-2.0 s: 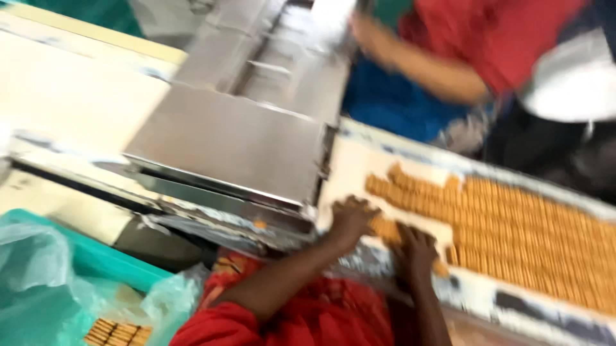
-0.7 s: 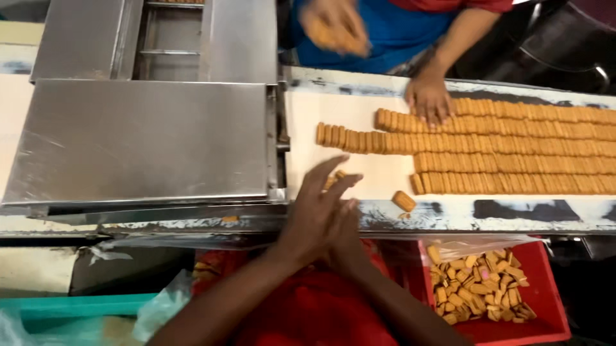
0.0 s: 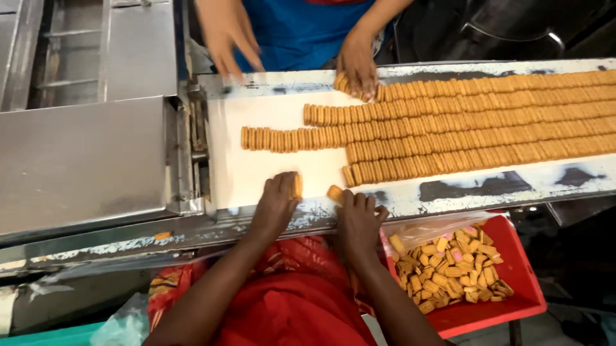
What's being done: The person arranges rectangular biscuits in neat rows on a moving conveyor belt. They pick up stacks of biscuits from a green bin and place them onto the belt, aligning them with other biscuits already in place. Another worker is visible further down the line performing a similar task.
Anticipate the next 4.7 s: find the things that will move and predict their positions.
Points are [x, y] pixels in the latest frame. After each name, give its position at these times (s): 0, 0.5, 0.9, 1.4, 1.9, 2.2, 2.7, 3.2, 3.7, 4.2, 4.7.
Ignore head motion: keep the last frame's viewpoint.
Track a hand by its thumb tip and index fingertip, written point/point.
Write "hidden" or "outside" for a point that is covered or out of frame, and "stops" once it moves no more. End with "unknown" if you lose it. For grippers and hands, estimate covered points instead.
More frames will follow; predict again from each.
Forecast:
small bunch of biscuits: [295, 185] [336, 176] hidden hidden hidden hidden hidden hidden hidden hidden hidden
stack of biscuits: [368, 172] [359, 172] [286, 184] [159, 146] outside [45, 56] [3, 32] hidden hidden hidden hidden
stack of biscuits: [408, 167] [401, 167] [328, 182] [261, 154] [55, 61] [16, 27] outside hidden hidden hidden hidden
single biscuit: hidden hidden hidden outside outside outside [11, 220] [161, 213] [296, 169] hidden hidden
stack of biscuits: hidden hidden hidden hidden hidden hidden hidden [321, 161] [321, 161] [285, 181] [265, 185]
stack of biscuits: hidden hidden hidden hidden hidden hidden hidden [282, 181] [359, 154] [312, 180] [272, 195]
left hand: [299, 203]/[295, 174] [350, 195]/[338, 160] [280, 197]/[274, 163] [221, 161]/[195, 126] [36, 115]/outside [95, 80]/[69, 23] outside [166, 228]/[170, 208] [296, 185]/[284, 157] [286, 200]/[273, 161] [288, 206]/[292, 166]
right hand: [341, 211]/[345, 201] [415, 179]/[412, 155] [341, 196]/[342, 166] [275, 167]/[275, 135] [64, 55]/[54, 36] [73, 40]/[66, 19] [109, 109]/[111, 86] [199, 246]/[188, 214] [371, 170]/[369, 144] [333, 187]/[329, 162] [293, 194]/[293, 165]

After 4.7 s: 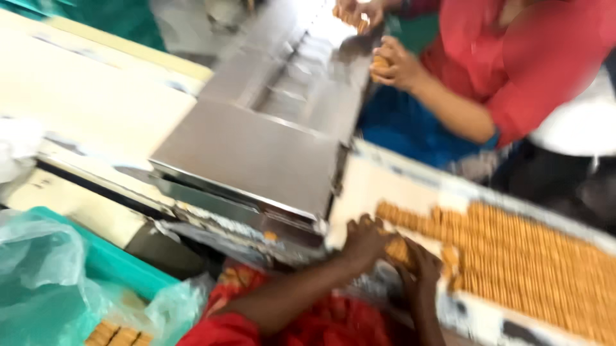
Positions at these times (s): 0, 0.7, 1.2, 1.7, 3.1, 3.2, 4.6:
stack of biscuits: [377, 240] [252, 95] [302, 79] hidden hidden hidden hidden
stack of biscuits: [402, 252] [274, 82] [314, 58] hidden hidden hidden hidden
stack of biscuits: hidden hidden hidden [438, 256] [346, 173] [293, 142] hidden
stack of biscuits: hidden hidden hidden [472, 283] [390, 211] [351, 158] hidden
left hand: [378, 268]/[397, 237] [270, 115]/[269, 88] [334, 168]/[345, 152] [423, 271]/[432, 250] [355, 199]/[369, 173] [303, 161]/[309, 132] [377, 256]/[385, 232]
right hand: [391, 260]/[405, 236] [295, 72]/[300, 56] [300, 241]/[313, 215] [430, 293]/[450, 274] [381, 225]/[395, 199] [341, 174]/[351, 147] [399, 261]/[393, 236]

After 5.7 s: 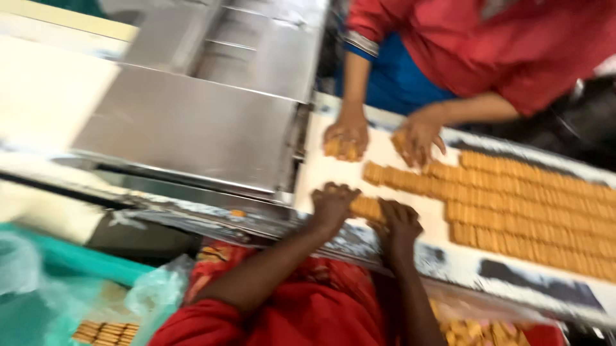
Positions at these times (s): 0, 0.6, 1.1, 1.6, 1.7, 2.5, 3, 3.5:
stack of biscuits: [346, 203] [163, 83] [240, 29] hidden hidden hidden hidden hidden
stack of biscuits: [383, 210] [236, 37] outside hidden hidden hidden hidden hidden
single biscuit: hidden hidden hidden [356, 199] [379, 206] hidden hidden hidden
stack of biscuits: hidden hidden hidden [454, 230] [454, 230] [354, 204] [227, 115] [213, 46]
stack of biscuits: hidden hidden hidden [504, 240] [506, 241] [394, 215] [322, 127] [231, 22]
left hand: [356, 216]/[363, 191] [194, 100]/[179, 67] [241, 48]/[238, 14] [363, 217]/[369, 194] [383, 223]/[393, 207] [351, 227]/[359, 195] [262, 132]/[252, 93] [226, 56]/[231, 36]
right hand: [370, 224]/[382, 201] [231, 59]/[229, 34] [256, 101]/[266, 72] [425, 248]/[435, 233] [472, 256]/[486, 241] [378, 234]/[390, 206] [321, 147]/[328, 117] [248, 16]/outside

